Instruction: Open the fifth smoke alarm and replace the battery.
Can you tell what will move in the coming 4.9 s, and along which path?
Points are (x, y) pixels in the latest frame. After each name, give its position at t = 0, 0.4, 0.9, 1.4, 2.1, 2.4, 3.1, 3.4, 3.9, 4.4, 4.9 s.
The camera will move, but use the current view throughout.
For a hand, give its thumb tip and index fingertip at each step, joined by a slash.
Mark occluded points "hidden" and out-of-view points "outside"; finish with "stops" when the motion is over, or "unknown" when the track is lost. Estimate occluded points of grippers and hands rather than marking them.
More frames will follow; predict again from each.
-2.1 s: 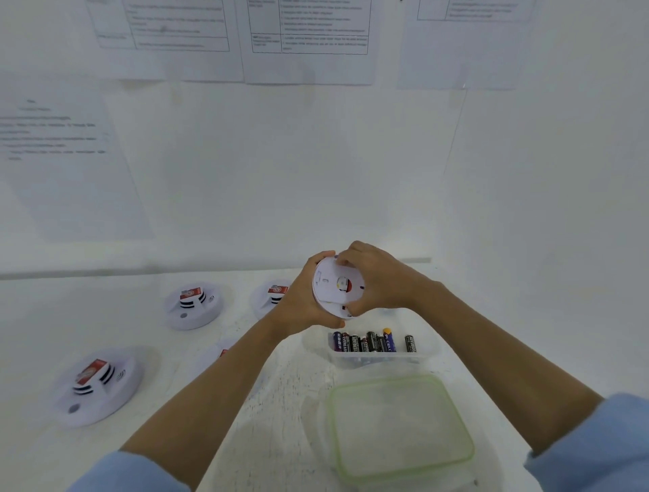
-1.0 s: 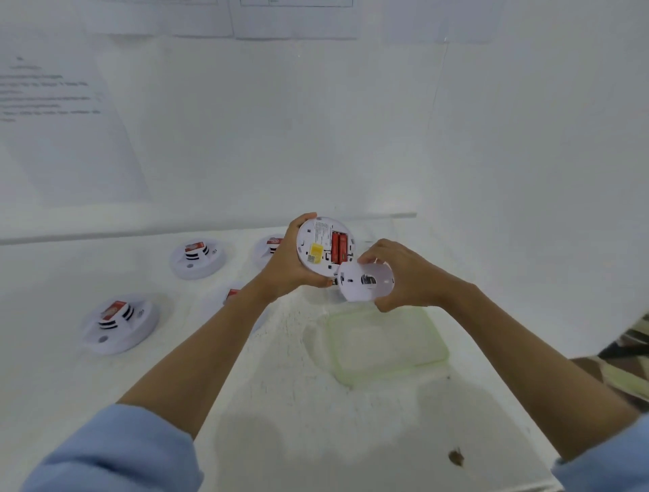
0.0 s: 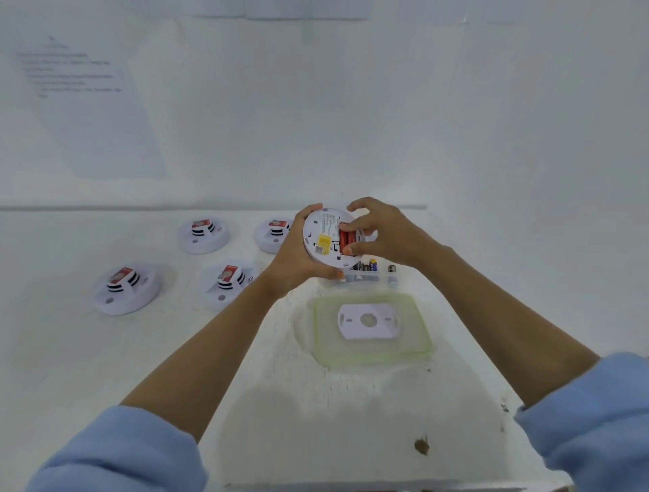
white round smoke alarm: (334, 238) (327, 221) (330, 220) (336, 221) (333, 220) (337, 221) (336, 217) (330, 213) (319, 201) (320, 202) (331, 200)
red AA battery: (344, 238) (342, 224) (341, 222) (347, 230) (371, 266) stops
red AA battery: (352, 239) hidden hidden hidden (349, 224) (352, 231) (353, 224) (366, 215) (366, 263) stops
black AA battery: hidden hidden hidden hidden hidden hidden hidden hidden (369, 229) (367, 228) (340, 193)
left hand: (341, 281)/(326, 213) (334, 258)/(323, 197) (339, 255)/(324, 196) (346, 258)/(329, 198) (339, 258)/(325, 197) (344, 259)/(330, 198) (344, 253)/(329, 194) (339, 248)/(321, 190) (329, 234)/(308, 180) (329, 234)/(310, 180) (339, 234)/(321, 179)
right hand: (343, 247)/(338, 224) (339, 233)/(344, 223) (340, 226)/(340, 222) (342, 239)/(336, 217) (341, 218)/(346, 210) (342, 216)/(351, 211) (347, 210)/(353, 202) (366, 203)/(369, 195) (372, 216)/(373, 213) (364, 223)/(361, 219) (332, 194)/(336, 192)

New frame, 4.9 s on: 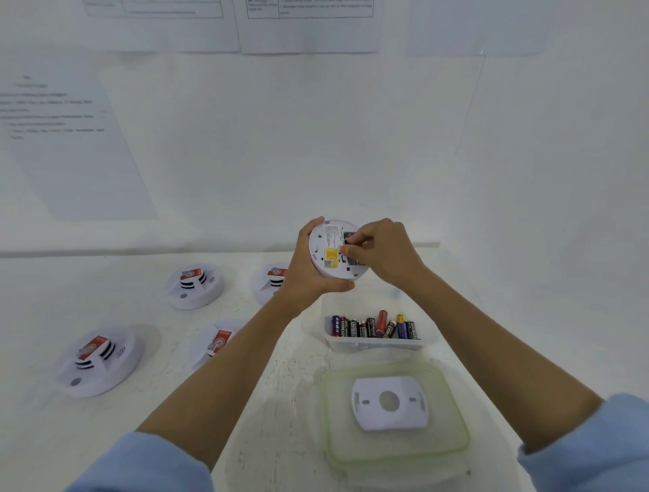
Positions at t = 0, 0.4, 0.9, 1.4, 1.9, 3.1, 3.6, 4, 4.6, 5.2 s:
white round smoke alarm: (339, 251) (346, 255) (342, 248) (339, 247) (339, 245) (339, 239) (338, 282) (332, 327) (327, 331) (332, 287)
white mounting plate: (389, 402) (389, 402) (389, 402) (389, 402) (389, 402) (389, 402) (389, 402) (389, 402) (385, 407) (338, 287)
black AA battery: (350, 246) (355, 253) (351, 246) (347, 245) (346, 241) (347, 236) (348, 284) (345, 331) (341, 335) hidden
blue and yellow AA battery: (395, 281) (395, 281) (395, 281) (386, 271) (377, 261) (358, 238) (357, 290) (357, 341) (355, 345) hidden
left hand: (349, 290)/(327, 227) (357, 297)/(335, 229) (353, 290)/(330, 224) (347, 286)/(326, 224) (349, 284)/(326, 221) (355, 284)/(327, 216) (351, 335)/(325, 253) (348, 389)/(317, 297) (340, 390)/(309, 297) (347, 339)/(321, 254)
right hand: (341, 246)/(345, 242) (354, 267)/(351, 242) (374, 227)/(370, 217) (386, 263)/(379, 261) (374, 257)/(374, 253) (358, 242)/(353, 217) (358, 290)/(353, 259) (398, 403)/(387, 376) (391, 439)/(373, 376) (337, 314)/(324, 260)

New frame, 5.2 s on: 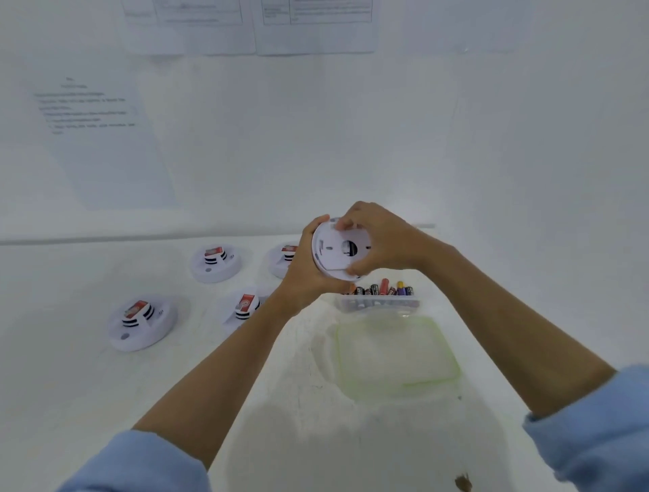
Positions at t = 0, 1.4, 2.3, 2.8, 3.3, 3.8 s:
white round smoke alarm: (342, 250) (327, 228) (172, 247) (134, 252) (126, 257) (128, 258)
left hand: (355, 291)/(332, 223) (352, 255)/(313, 179) (157, 259)/(161, 228) (124, 269)/(127, 235) (118, 271)/(122, 239) (119, 271)/(123, 239)
right hand: (347, 269)/(335, 226) (322, 251)/(328, 199) (166, 262)/(189, 222) (131, 256)/(141, 237) (117, 277)/(132, 247) (117, 277)/(134, 249)

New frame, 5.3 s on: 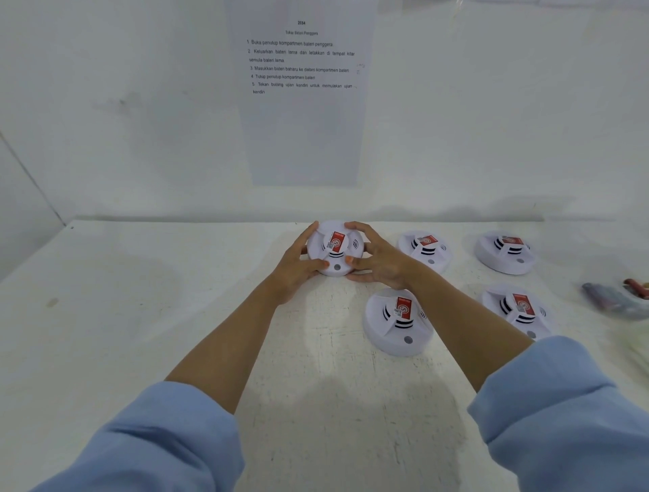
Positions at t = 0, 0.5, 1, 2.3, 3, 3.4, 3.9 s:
left hand: (329, 262)/(322, 226) (328, 261)/(319, 227) (325, 261)/(312, 227) (324, 262)/(312, 229) (317, 258)/(307, 229) (320, 258)/(320, 240) (342, 242)/(337, 244)
right hand: (342, 262)/(341, 230) (341, 263)/(340, 230) (339, 265)/(338, 231) (340, 266)/(338, 232) (336, 267)/(335, 234) (336, 263)/(338, 238) (364, 247)/(361, 225)

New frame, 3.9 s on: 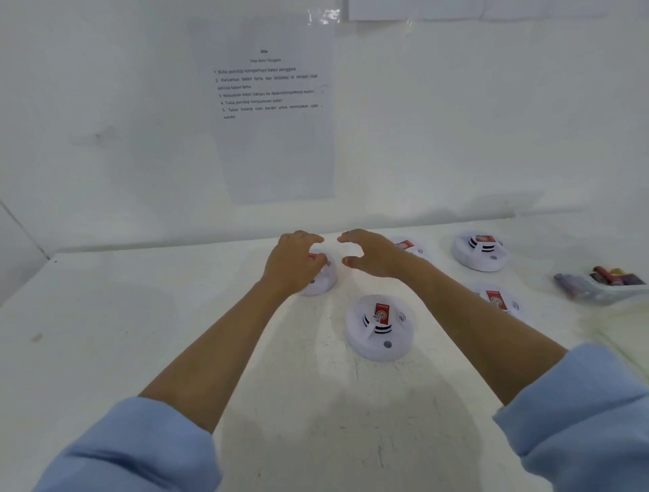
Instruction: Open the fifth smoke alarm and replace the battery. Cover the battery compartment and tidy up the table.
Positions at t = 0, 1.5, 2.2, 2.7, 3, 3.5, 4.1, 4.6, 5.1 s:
clear green-rimmed lid: (624, 335) (624, 335) (646, 317) (604, 224) (566, 217) (544, 220) (538, 222) (538, 219) (546, 216)
left hand: (320, 254)/(317, 256) (613, 359)/(630, 336) outside (608, 225)/(596, 218) (558, 216)/(508, 209) (529, 221)/(488, 217) (521, 221)/(486, 214) (521, 213)/(496, 212) (550, 216)/(531, 195)
right hand: (342, 257)/(338, 236) outside outside outside (638, 209)/outside (602, 210)/(618, 207) (586, 216)/(600, 214) (587, 205)/(586, 201) (578, 203)/(562, 182)

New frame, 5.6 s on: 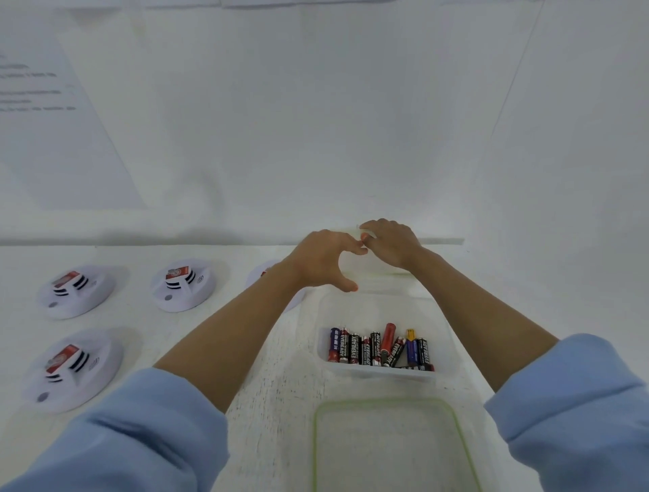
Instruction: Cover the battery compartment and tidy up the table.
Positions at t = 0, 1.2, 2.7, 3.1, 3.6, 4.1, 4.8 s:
clear green-rimmed lid: (371, 257) (367, 270) stops
clear green-rimmed lid: (394, 452) (394, 452) (389, 329) (380, 329) stops
left hand: (358, 285)/(365, 245) (358, 299)/(345, 264) (324, 314)/(314, 327) (323, 315)/(323, 310) (320, 319)/(308, 309) (326, 313)/(303, 331) (330, 330)/(310, 289)
right hand: (365, 233)/(360, 226) (390, 305)/(381, 281) (453, 315)/(465, 315) (432, 320)/(441, 325) (431, 319)/(432, 319) (419, 322)/(443, 300) (415, 324)/(426, 278)

